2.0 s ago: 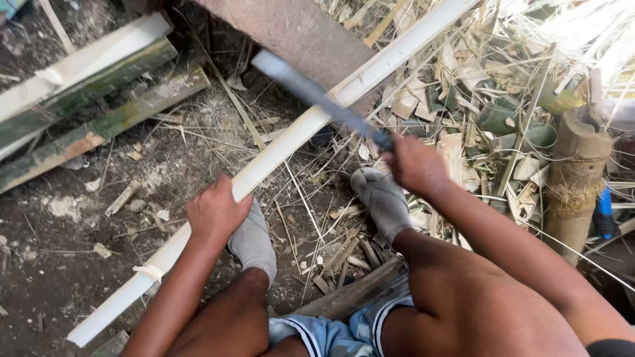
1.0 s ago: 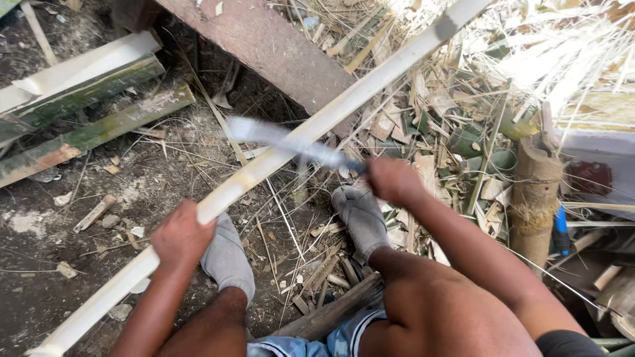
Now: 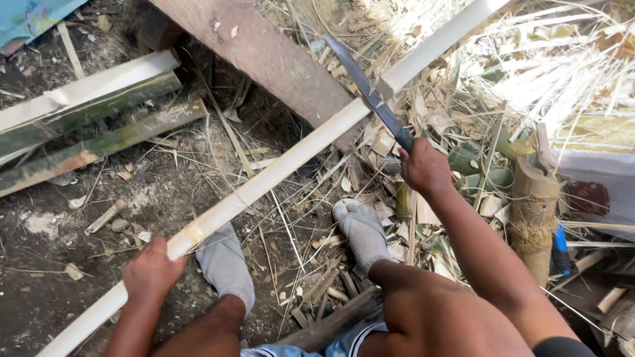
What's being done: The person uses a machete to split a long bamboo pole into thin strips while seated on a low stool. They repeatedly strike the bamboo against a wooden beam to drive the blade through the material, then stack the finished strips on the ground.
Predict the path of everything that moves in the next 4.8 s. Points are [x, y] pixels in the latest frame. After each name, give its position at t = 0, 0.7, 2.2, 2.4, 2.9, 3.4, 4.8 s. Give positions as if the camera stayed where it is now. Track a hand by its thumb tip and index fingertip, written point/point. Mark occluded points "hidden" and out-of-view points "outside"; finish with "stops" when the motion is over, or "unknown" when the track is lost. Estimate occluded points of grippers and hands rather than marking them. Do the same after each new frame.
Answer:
machete with dark handle: [373, 97] [348, 106] [297, 140] [444, 85] [508, 132] [433, 169] [338, 244]
long pale bamboo strip: [303, 152] [311, 144] [286, 147] [277, 167] [285, 146] [352, 179] outside
left hand: [188, 253]/[164, 236] [216, 225]/[197, 223] [205, 212]/[191, 209] [165, 255]/[148, 251] [175, 248]/[158, 241] [289, 258]/[281, 210] outside
right hand: [395, 156]/[409, 153] [379, 156]/[388, 156] [368, 152]/[378, 149] [431, 117]/[438, 121] [480, 136]/[479, 145] [428, 209]/[434, 209] [379, 344]/[367, 326]

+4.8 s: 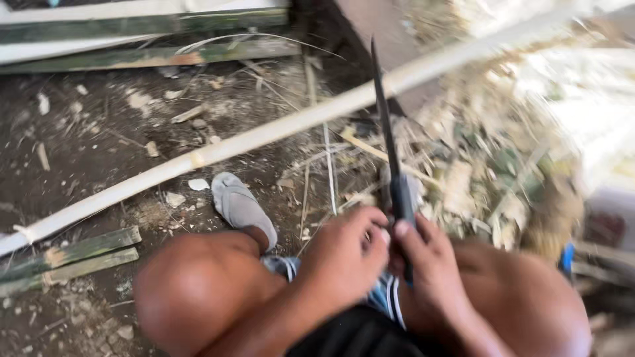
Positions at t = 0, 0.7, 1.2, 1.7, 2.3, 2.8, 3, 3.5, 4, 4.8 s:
machete with dark handle: [391, 154] [224, 125] outside outside outside outside outside outside outside hidden
left hand: [390, 230]/[386, 217] [235, 235]/[226, 214] outside outside outside outside outside outside unknown
right hand: [402, 233]/[392, 225] [352, 157]/[355, 142] unknown

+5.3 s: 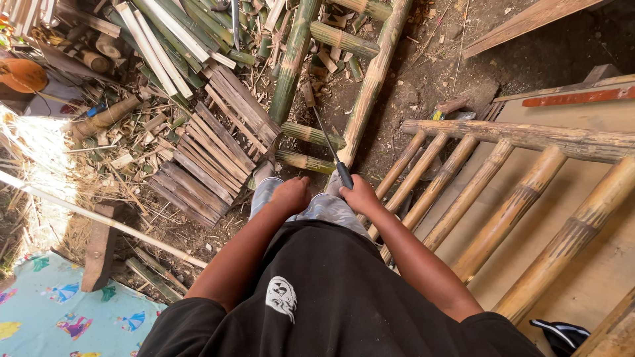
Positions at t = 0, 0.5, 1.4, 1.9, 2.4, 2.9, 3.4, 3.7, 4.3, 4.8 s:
machete with dark handle: [332, 149] [329, 147] [285, 153] [292, 169] [296, 183] [304, 194] [301, 197] [301, 200] [291, 198] [286, 205]
left hand: [306, 191]/[305, 186] [291, 189]/[291, 184] [240, 190]/[243, 185] [256, 205]/[258, 200] [257, 212]/[259, 208] [266, 223]/[268, 217] [264, 223]/[265, 219] [260, 224]/[262, 219] [252, 229]/[254, 223] [257, 234]/[257, 231]
right hand: [341, 189]/[348, 186] [333, 179]/[340, 177] [281, 189]/[291, 185] [288, 202]/[296, 198] [294, 219]/[301, 218] [300, 226]/[306, 226] [298, 231]/[305, 231] [298, 233]/[305, 233] [290, 232]/[296, 228] [282, 235]/[291, 233]

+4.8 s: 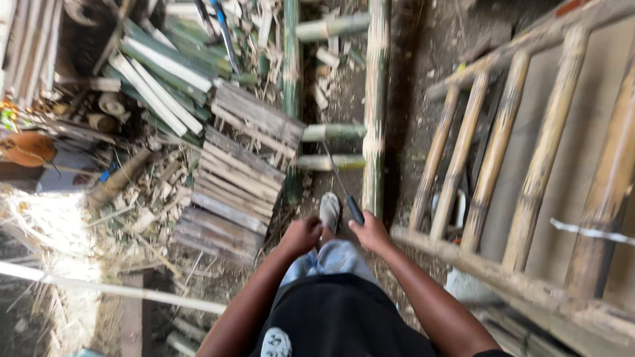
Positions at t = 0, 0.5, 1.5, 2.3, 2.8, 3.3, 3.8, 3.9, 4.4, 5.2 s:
machete with dark handle: [341, 184] [260, 215] [228, 217] stops
green bamboo ladder frame: [333, 74] [333, 74] [327, 133] [359, 137] [354, 125] [364, 112] [353, 116] [346, 117] [330, 119] [368, 109]
left hand: [321, 223]/[318, 222] [273, 239]/[272, 240] [325, 227]/[324, 228] [357, 236]/[371, 238] [352, 242]/[362, 254] [367, 248]/[373, 255] [348, 247]/[359, 252] [337, 247]/[348, 253] [317, 251]/[327, 256] [346, 239]/[358, 241]
right hand: [349, 219]/[357, 216] [308, 246]/[309, 235] [382, 239]/[373, 238] [387, 274]/[380, 270] [383, 274]/[373, 271] [396, 273]/[386, 270] [378, 274]/[369, 272] [366, 274]/[357, 273] [349, 272]/[335, 272] [375, 264]/[364, 262]

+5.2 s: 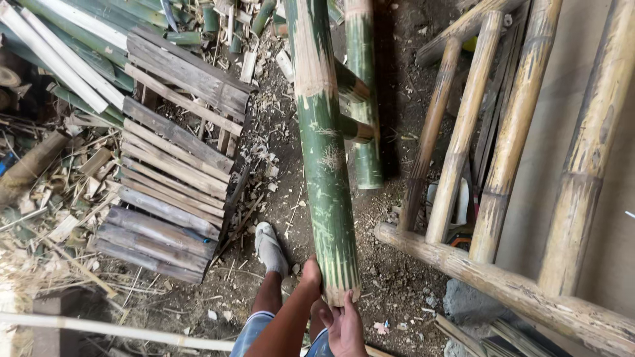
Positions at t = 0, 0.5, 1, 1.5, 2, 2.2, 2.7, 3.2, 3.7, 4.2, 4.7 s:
green bamboo ladder frame: [342, 79] [345, 110] [341, 119] [329, 66] stops
left hand: [315, 252]/[332, 255] [295, 231]/[305, 238] [274, 238]/[279, 240] [272, 226]/[277, 228] [313, 189]/[311, 194] [309, 170]/[312, 173] [341, 147]/[342, 149] [344, 140]/[343, 143] [327, 131]/[328, 135] [312, 125]/[314, 131] [294, 127]/[298, 133]
right hand: [350, 292]/[337, 288] [319, 246]/[309, 244] [302, 220]/[292, 220] [314, 208]/[316, 210] [404, 181]/[404, 178] [437, 148]/[437, 146] [452, 92]/[452, 89] [482, 77]/[481, 76] [465, 74]/[465, 73] [436, 80]/[439, 77] [418, 79]/[421, 75]

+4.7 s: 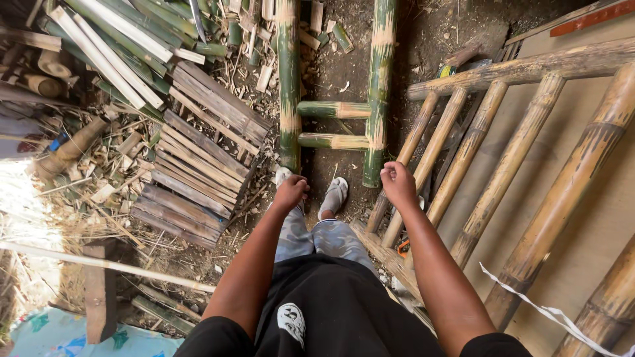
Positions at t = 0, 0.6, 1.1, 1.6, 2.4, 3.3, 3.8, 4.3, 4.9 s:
left hand: [303, 179]/[305, 178] [294, 178]/[296, 178] [301, 182]/[304, 183] [300, 193]/[303, 193] [327, 168]/[328, 167] [332, 165]/[333, 164] [313, 192]/[314, 191] [301, 229]/[304, 226] [279, 222]/[279, 221]
right hand: [383, 168]/[387, 163] [376, 181]/[381, 176] [361, 185]/[366, 180] [338, 215]/[343, 210] [367, 182]/[371, 174] [376, 172]/[379, 165] [346, 201]/[349, 194] [343, 231]/[345, 227] [298, 212]/[297, 214]

